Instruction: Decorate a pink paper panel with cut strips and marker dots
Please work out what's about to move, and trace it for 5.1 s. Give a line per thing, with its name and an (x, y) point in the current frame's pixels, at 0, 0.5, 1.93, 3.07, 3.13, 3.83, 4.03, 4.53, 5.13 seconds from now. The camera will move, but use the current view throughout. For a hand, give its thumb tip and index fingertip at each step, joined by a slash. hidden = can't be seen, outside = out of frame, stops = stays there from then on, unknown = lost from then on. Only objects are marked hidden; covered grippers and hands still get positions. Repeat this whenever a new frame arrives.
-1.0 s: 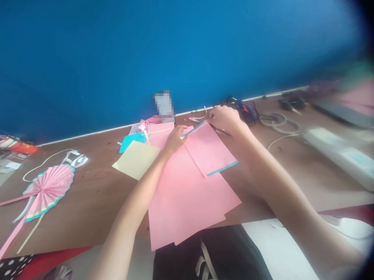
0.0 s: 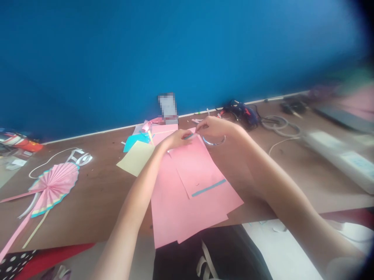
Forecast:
pink paper panel with blue edge strips: (197, 166) (196, 171) (203, 176) (204, 173) (204, 173) (212, 169) (210, 160) (204, 166) (200, 183)
white tape roll: (214, 138) (205, 137) hidden hidden hidden hidden hidden hidden (221, 142)
left hand: (191, 143)/(192, 141) (196, 139)/(195, 142) (199, 150)/(204, 143) (198, 147)/(202, 143) (198, 148)/(202, 145) (198, 148)/(201, 147) (191, 137)/(194, 138) (195, 138)/(193, 142) (202, 150)/(202, 146)

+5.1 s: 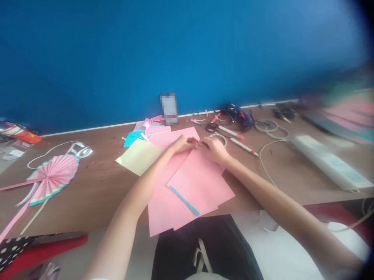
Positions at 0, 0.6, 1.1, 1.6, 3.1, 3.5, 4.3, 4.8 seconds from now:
left hand: (199, 148)/(199, 144) (198, 142)/(197, 144) (198, 143)/(197, 145) (198, 145)/(192, 147) (199, 144)/(199, 143) (199, 144)/(198, 142) (196, 137)/(193, 137) (186, 128)/(186, 130)

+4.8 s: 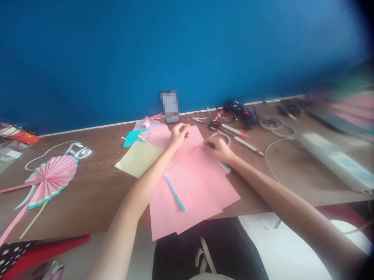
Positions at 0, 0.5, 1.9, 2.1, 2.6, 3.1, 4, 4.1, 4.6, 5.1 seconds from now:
pink paper panel with blue edge strips: (196, 176) (196, 172) (191, 166) (188, 172) (196, 161) (188, 161) (169, 146) (168, 143) (171, 136) (170, 137)
black-handled scissors: (218, 128) (218, 128) (214, 124) (211, 123) (209, 121) (212, 129) (215, 131) (216, 129) (222, 121) (215, 126)
left hand: (188, 126)/(187, 128) (189, 127)/(188, 126) (199, 141)/(200, 134) (198, 148)/(200, 141) (197, 134)/(195, 135) (195, 136)/(190, 140) (191, 136)/(191, 140) (193, 136)/(192, 140) (199, 142)/(199, 139) (194, 127)/(198, 127)
right hand: (204, 146)/(206, 149) (204, 143)/(206, 146) (215, 126)/(212, 123) (212, 125)/(210, 122) (212, 128)/(211, 125) (217, 131)/(210, 125) (217, 132)/(214, 125) (216, 132)/(214, 123) (221, 123)/(225, 115) (218, 124)/(218, 122)

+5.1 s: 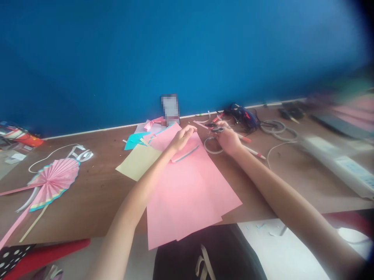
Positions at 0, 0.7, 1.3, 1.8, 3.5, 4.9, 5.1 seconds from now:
pink paper panel with blue edge strips: (171, 140) (173, 141) (172, 138) (169, 137) (195, 121) (157, 120) (159, 122)
black-handled scissors: (216, 130) (211, 130) (209, 131) (212, 128) (213, 132) (200, 137) (199, 137)
left hand: (194, 130)/(199, 131) (208, 137)/(204, 134) (205, 140)/(206, 136) (194, 142)/(194, 144) (206, 144)/(203, 144) (183, 128)/(188, 129) (183, 127)/(189, 130)
right hand: (219, 128)/(219, 126) (209, 136)/(209, 129) (213, 129)/(214, 125) (209, 132)/(210, 129) (207, 136)/(212, 126) (202, 145)/(200, 141) (202, 146)/(200, 142)

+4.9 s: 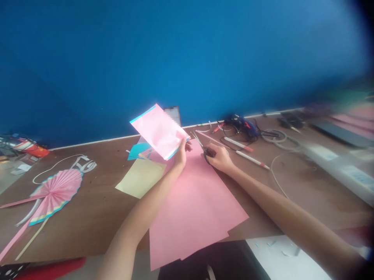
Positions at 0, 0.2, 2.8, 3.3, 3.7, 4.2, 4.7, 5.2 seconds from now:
pink paper panel with blue edge strips: (160, 131) (162, 133) (170, 132) (171, 133) (171, 132) (172, 130) stops
left hand: (186, 138)/(191, 139) (186, 138)/(192, 140) (189, 140)/(188, 139) (190, 140)/(189, 139) (189, 140)/(188, 140) (193, 142)/(191, 141) stops

